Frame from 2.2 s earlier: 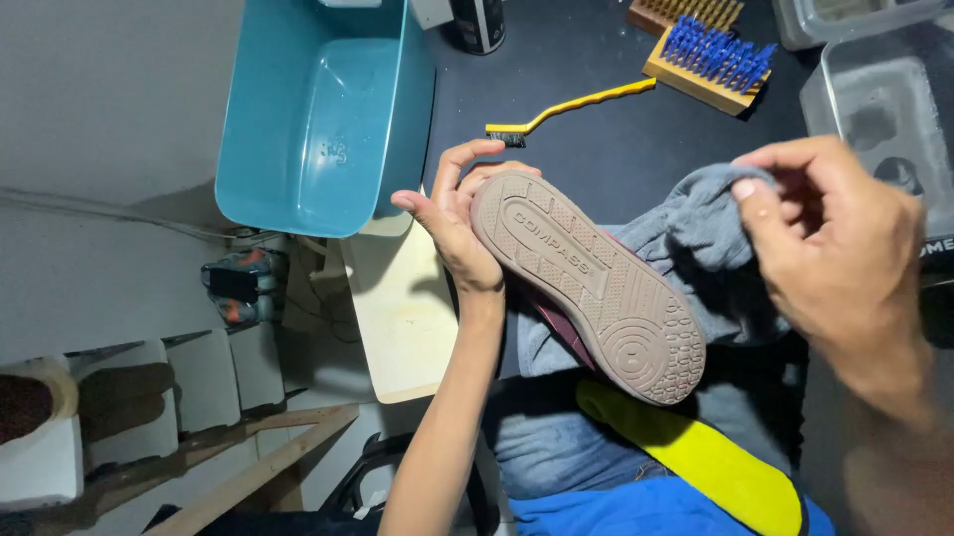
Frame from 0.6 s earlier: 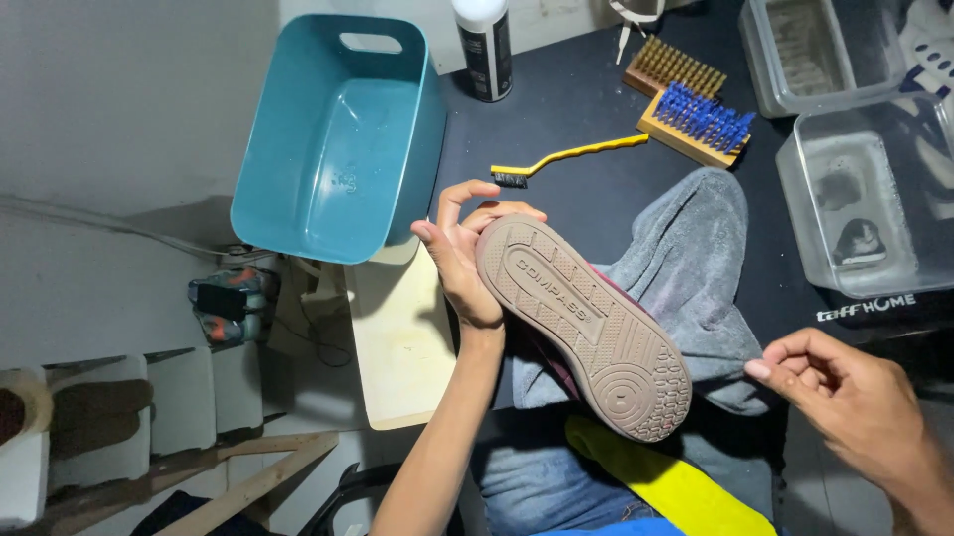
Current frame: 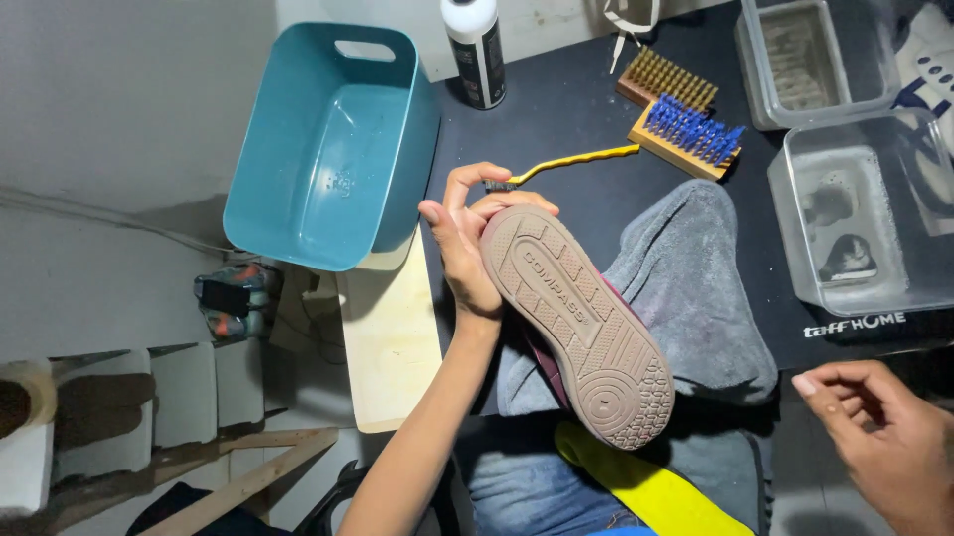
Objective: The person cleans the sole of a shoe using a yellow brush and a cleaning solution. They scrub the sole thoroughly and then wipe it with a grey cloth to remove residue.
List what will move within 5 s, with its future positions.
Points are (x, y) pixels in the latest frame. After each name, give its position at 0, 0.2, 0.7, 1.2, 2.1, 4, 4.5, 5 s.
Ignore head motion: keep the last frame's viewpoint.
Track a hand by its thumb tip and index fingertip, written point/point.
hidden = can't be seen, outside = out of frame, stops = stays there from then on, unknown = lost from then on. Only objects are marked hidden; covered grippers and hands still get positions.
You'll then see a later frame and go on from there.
maroon sneaker with tan sole: (577, 328) (585, 319) (564, 319) (553, 324) (560, 323) (572, 306) (581, 296) (581, 295)
brown wooden brush with tan bristles: (666, 83) (666, 83) (666, 83) (666, 83) (676, 79) hidden hidden (945, 193)
left hand: (424, 206)/(504, 184) (450, 175)/(531, 160) (430, 185)/(518, 167) (428, 183)/(541, 206) (435, 180)/(544, 203) (449, 181)/(559, 184) (457, 165)/(572, 172) (460, 166)/(563, 180)
right hand: (805, 381)/(808, 379) (778, 383)/(776, 374) (720, 176)/(727, 155) (715, 130)/(706, 54) (719, 107)/(681, 50) unknown

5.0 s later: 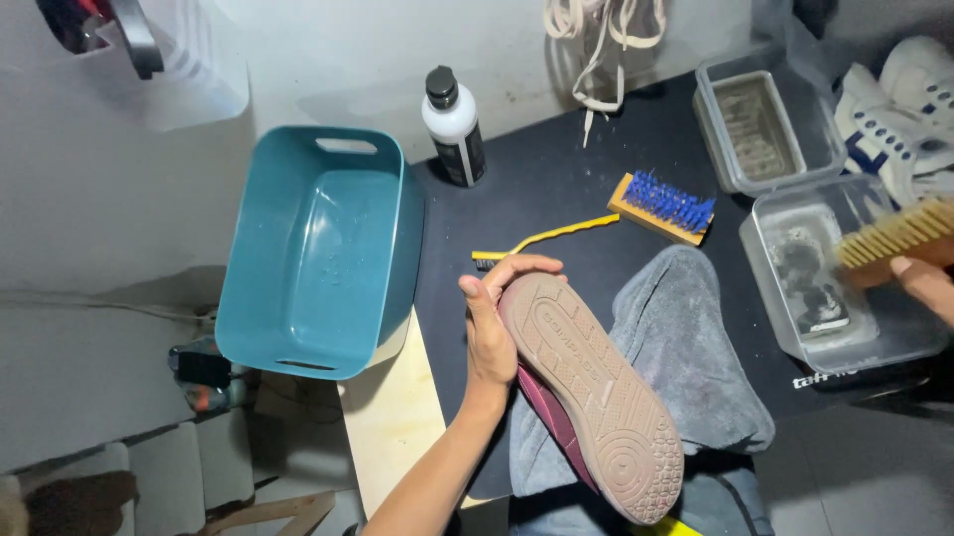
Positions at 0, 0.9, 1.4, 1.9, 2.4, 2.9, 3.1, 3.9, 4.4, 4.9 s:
maroon sneaker with tan sole: (590, 398) (594, 408) (596, 404) (599, 410) (601, 414) (602, 415) (604, 417) (604, 422) (597, 423) (593, 422)
brown wooden brush with tan bristles: (900, 243) (856, 144) (762, 133) (774, 117) (759, 135) (691, 106) (612, 135) (624, 154) stops
right hand: (891, 263)/(898, 223) (856, 133)/(888, 65) (753, 127)/(774, 87) (772, 109)/(802, 52) (745, 119)/(762, 82) (714, 144)/(726, 43) (646, 160)/(629, 91) (690, 162)/(669, 99) (679, 254)/(669, 142) (576, 250)/(590, 232)

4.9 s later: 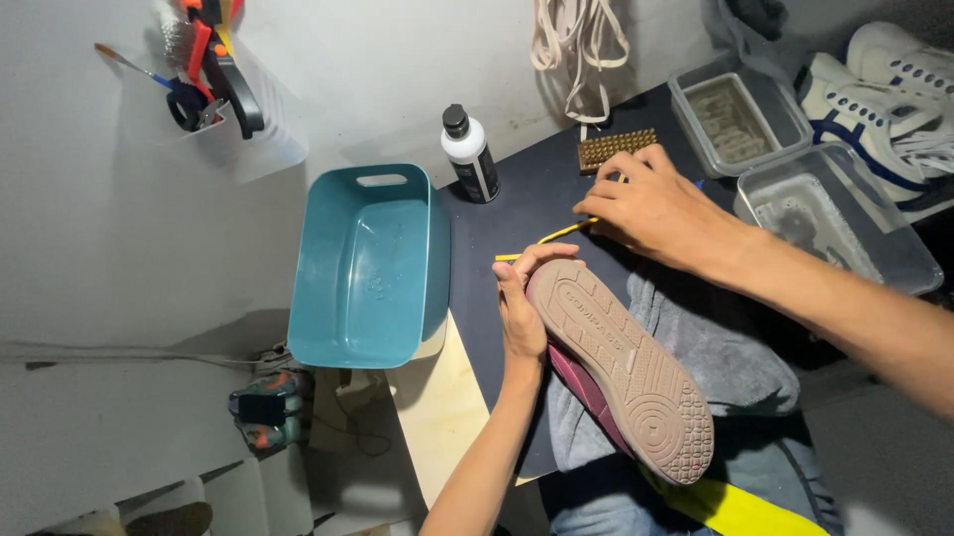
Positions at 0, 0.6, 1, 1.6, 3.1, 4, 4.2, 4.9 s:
thin yellow brush: (559, 234) (614, 163) (898, 214) (841, 223) (835, 220) (872, 209) (853, 220) (773, 271)
left hand: (488, 261)/(577, 250) (476, 281)/(570, 259) (484, 267)/(570, 254) (486, 267)/(569, 255) (477, 283)/(568, 268) (473, 271)/(574, 257) (475, 271)/(574, 258) (484, 261)/(575, 258)
right hand: (587, 232)/(597, 215) (650, 164)/(661, 162) (940, 237)/(932, 226) (865, 234)/(868, 225) (864, 232)/(845, 212) (908, 221)/(896, 211) unknown

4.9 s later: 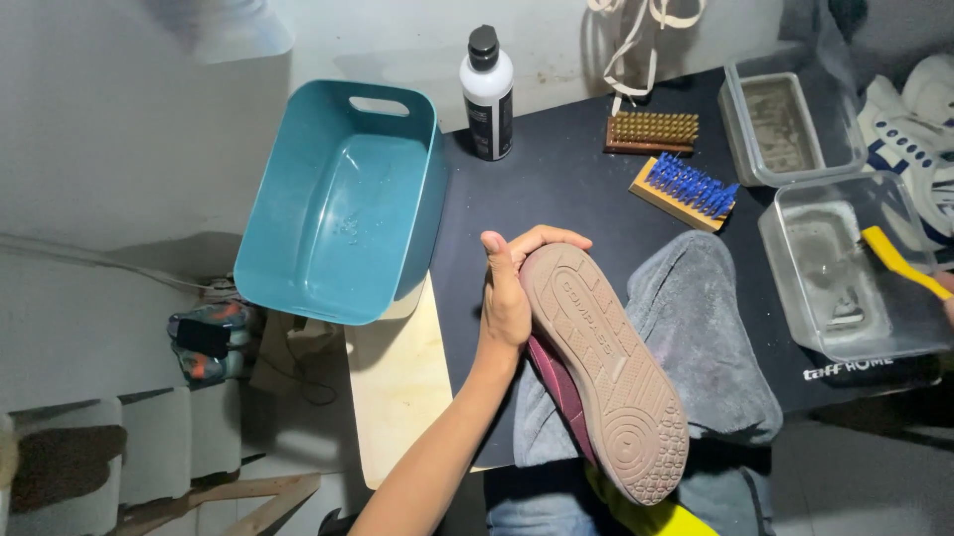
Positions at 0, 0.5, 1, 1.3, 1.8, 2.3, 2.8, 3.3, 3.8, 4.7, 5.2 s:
maroon sneaker with tan sole: (602, 374) (597, 361) (572, 338) (567, 337) (568, 332) (567, 333) (571, 342) (578, 346) (583, 350) (605, 347) (598, 348)
thin yellow brush: (784, 308) (699, 349) (642, 323) (637, 316) (645, 352) (650, 367) (658, 351) (641, 308) (633, 293) (628, 306) (598, 291)
left hand: (485, 235)/(585, 252) (500, 225)/(578, 251) (496, 224)/(576, 248) (498, 228)/(575, 247) (498, 232)/(574, 251) (495, 232)/(575, 248) (500, 235)/(573, 250) (501, 238)/(574, 252) (499, 238)/(574, 250) (452, 258)/(528, 255) (457, 262)/(524, 256)

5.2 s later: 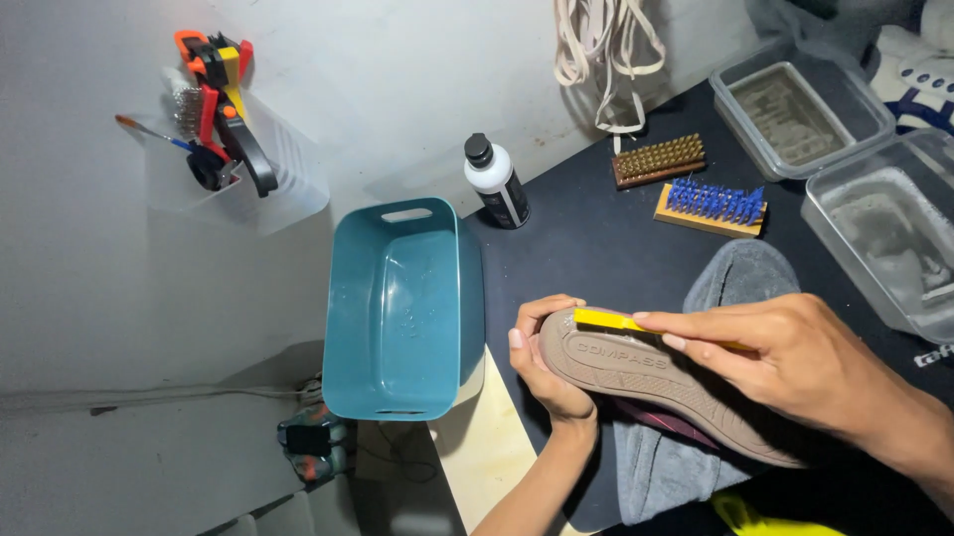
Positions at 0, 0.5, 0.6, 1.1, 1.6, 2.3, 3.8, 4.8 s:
maroon sneaker with tan sole: (671, 384) (688, 382) (684, 382) (697, 382) (697, 381) (694, 381) (682, 390) (687, 382)
thin yellow brush: (653, 328) (721, 351) (666, 335) (742, 355) (764, 359) (727, 338) (627, 330) (694, 358)
right hand: (684, 349)/(643, 322) (757, 377)/(719, 343) (705, 359)/(663, 329) (781, 374)/(747, 345) (806, 381)/(765, 345) (765, 361)/(722, 325) (666, 349)/(621, 325) (743, 395)/(701, 357)

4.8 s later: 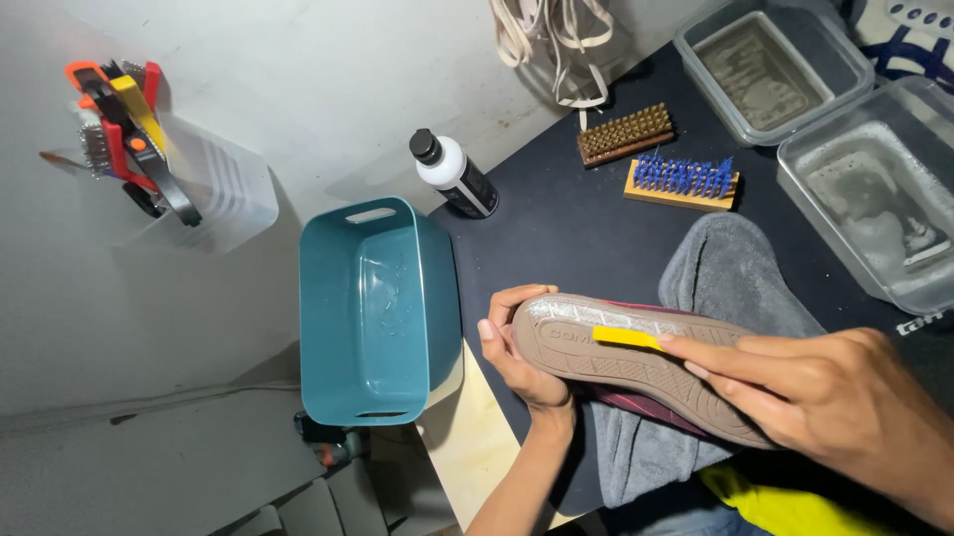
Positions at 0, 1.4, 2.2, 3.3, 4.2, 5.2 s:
thin yellow brush: (666, 345) (598, 333) (611, 329) (625, 339) (669, 320) (602, 312)
right hand: (717, 381)/(671, 345) (638, 353)/(594, 329) (661, 347)/(608, 322) (675, 367)/(628, 334) (706, 342)/(671, 312) (643, 329)/(600, 306)

